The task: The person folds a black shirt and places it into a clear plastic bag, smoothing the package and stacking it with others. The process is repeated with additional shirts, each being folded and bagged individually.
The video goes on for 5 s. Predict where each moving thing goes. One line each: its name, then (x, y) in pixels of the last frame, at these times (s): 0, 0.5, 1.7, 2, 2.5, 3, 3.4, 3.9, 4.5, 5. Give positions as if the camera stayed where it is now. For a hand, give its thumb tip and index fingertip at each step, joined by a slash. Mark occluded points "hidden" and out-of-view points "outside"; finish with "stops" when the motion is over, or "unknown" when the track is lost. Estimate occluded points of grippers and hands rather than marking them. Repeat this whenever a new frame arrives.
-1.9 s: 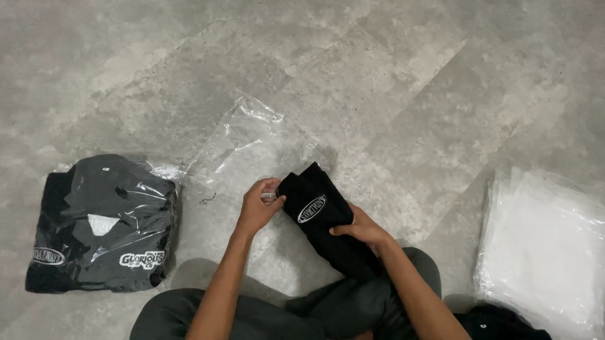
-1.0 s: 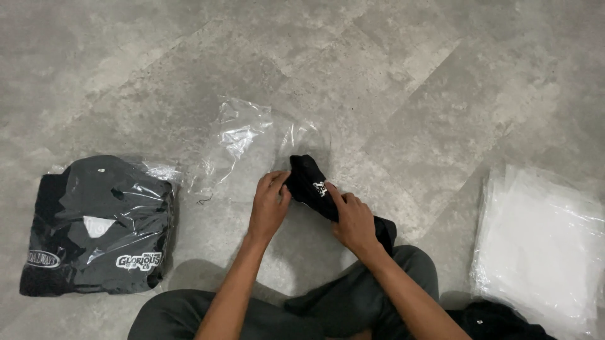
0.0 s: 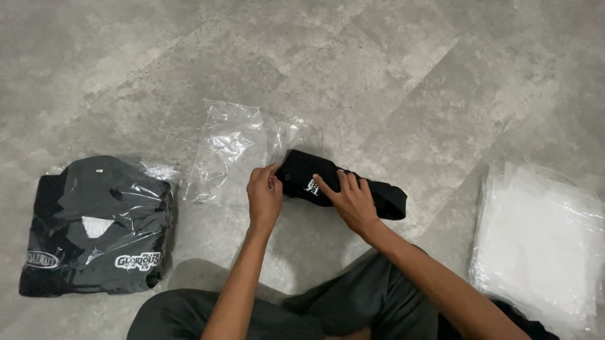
folded black shirt with white logos: (340, 186) (329, 170) (299, 177) (284, 169) (285, 172) (285, 171) (278, 163) (278, 162) (267, 160) (252, 159)
clear plastic bag: (248, 156) (250, 156) (239, 152) (234, 155) (236, 152) (243, 149) (236, 148) (236, 148) (237, 153) (234, 155)
left hand: (274, 179)/(276, 166) (290, 176)/(297, 162) (289, 211)/(276, 201) (283, 212)/(268, 204) (298, 160)/(284, 139) (286, 152)/(283, 143) (297, 152)/(298, 152) (282, 194)/(247, 181) (281, 208)/(263, 192) (272, 211)/(246, 199)
right hand: (337, 187)/(316, 176) (323, 167)/(306, 159) (294, 177)/(272, 161) (280, 173)/(258, 155) (285, 193)/(284, 171) (288, 190)/(282, 172) (279, 175)/(268, 162) (276, 168)/(247, 167) (258, 159)/(236, 155) (230, 141)/(252, 142)

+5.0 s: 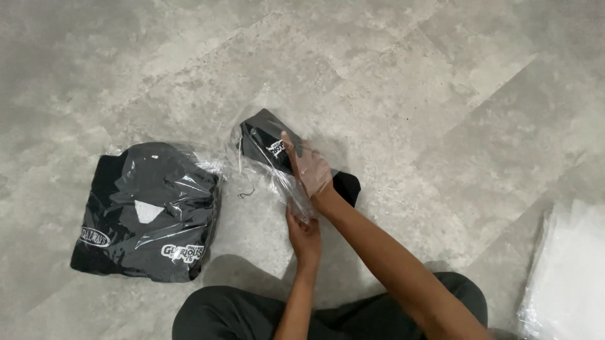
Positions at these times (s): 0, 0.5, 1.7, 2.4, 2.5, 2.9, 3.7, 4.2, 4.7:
folded black shirt with white logos: (299, 161) (314, 159) (296, 156) (301, 161) (300, 161) (301, 164) (302, 173) (295, 177) (296, 176)
clear plastic bag: (282, 154) (299, 157) (297, 151) (297, 156) (298, 155) (298, 158) (299, 166) (292, 172) (294, 172)
left hand: (313, 217)/(288, 200) (304, 210)/(276, 201) (311, 221)/(294, 207) (312, 221)/(299, 208) (312, 222)/(299, 208) (312, 221)/(303, 208) (303, 233)/(298, 223) (301, 235)/(274, 233) (343, 198)/(347, 193)
right hand: (282, 140)/(299, 143) (308, 169)/(307, 131) (311, 154)/(320, 128) (315, 143)/(327, 139) (322, 143)/(332, 139) (334, 136)/(335, 143) (308, 176)/(324, 149) (283, 198)/(305, 155) (286, 202)/(302, 159)

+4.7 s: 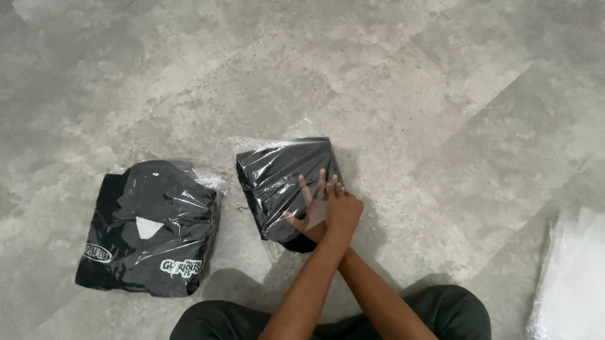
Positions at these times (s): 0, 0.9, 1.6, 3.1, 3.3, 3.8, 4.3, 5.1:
clear plastic bag: (293, 187) (303, 198) (295, 189) (301, 191) stops
left hand: (343, 211)/(347, 206) (345, 214)/(341, 197) (366, 225)/(366, 216) (281, 209)/(259, 193) (282, 213)/(260, 203) (263, 216)/(268, 232) (265, 219)/(271, 233) (272, 221)/(258, 218)
right hand: (285, 217)/(300, 175) (296, 199)/(307, 172) (294, 206)/(306, 171) (288, 200)/(301, 164) (288, 194)/(302, 160) (296, 184)/(308, 159) (290, 195)/(307, 163) (304, 217)/(311, 193)

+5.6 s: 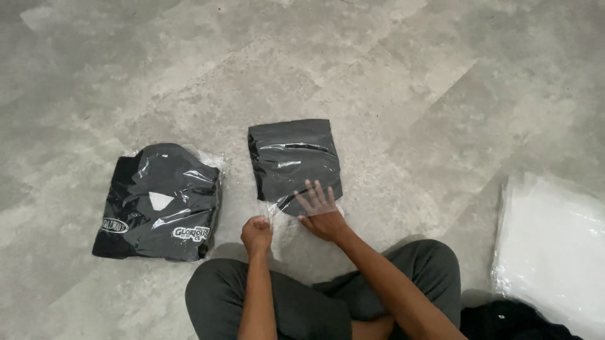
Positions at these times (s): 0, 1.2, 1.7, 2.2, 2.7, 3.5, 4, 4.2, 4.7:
left hand: (265, 222)/(263, 219) (256, 228)/(258, 226) (259, 215)/(257, 214) (261, 217)/(259, 217) (256, 207)/(257, 205) (256, 228)/(256, 219) (263, 238)/(265, 230) stops
right hand: (297, 219)/(295, 192) (348, 208)/(349, 208) (361, 208)/(359, 203) (354, 202)/(353, 203) (346, 188)/(347, 189) (366, 210)/(357, 203) (358, 217)/(355, 215) stops

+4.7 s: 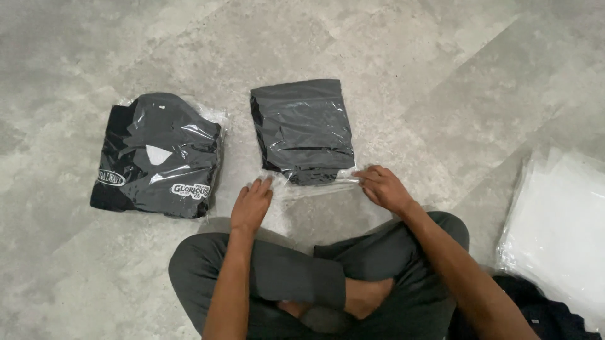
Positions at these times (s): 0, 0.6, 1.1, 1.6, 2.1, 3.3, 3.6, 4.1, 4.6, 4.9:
left hand: (263, 200)/(267, 196) (268, 198)/(265, 198) (264, 188)/(263, 189) (265, 178)/(256, 185) (261, 184)/(252, 191) (308, 175)/(306, 140) stops
right hand: (360, 183)/(360, 186) (362, 181)/(363, 182) (356, 169)/(360, 173) (357, 165)/(360, 170) (360, 174)/(367, 175) (309, 173)/(305, 139) stops

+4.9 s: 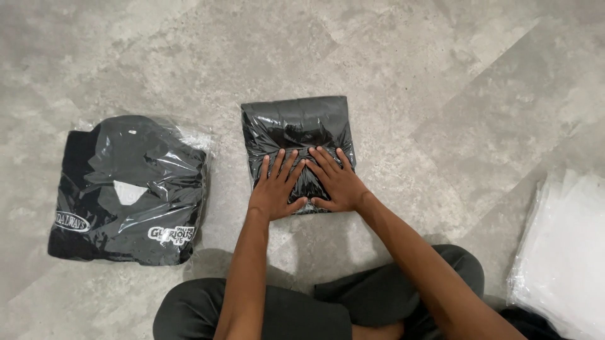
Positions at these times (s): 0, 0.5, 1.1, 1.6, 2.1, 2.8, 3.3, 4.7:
folded black shirt with white logos: (299, 154) (297, 156) (298, 157) (314, 188) (330, 189) (331, 183) (331, 183) (317, 211)
clear plastic bag: (299, 154) (297, 157) (298, 159) (314, 188) (330, 188) (331, 182) (331, 182) (317, 207)
left hand: (307, 199)/(304, 161) (310, 187)/(302, 151) (317, 205)/(321, 201) (310, 182)/(308, 174) (262, 179)/(259, 156) (328, 184)/(328, 159) (328, 183)/(328, 157) (272, 205)/(260, 195)
right hand: (309, 199)/(304, 160) (322, 165)/(317, 143) (323, 124)/(329, 111) (382, 246)/(366, 225) (396, 236)/(362, 232) (327, 196)/(334, 163) (327, 197)/(332, 163) (353, 208)/(355, 211)

